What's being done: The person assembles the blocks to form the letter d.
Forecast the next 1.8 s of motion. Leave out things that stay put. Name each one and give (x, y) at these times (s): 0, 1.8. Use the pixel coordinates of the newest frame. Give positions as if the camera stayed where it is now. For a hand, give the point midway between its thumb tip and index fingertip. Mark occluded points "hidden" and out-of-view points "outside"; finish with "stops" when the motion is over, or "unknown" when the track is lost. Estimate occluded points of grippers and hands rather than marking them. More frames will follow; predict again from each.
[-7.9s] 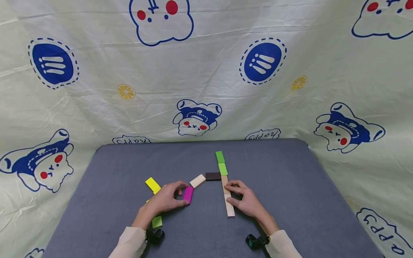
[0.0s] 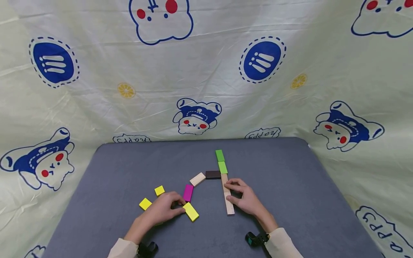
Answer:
left hand: (197, 206) (166, 203)

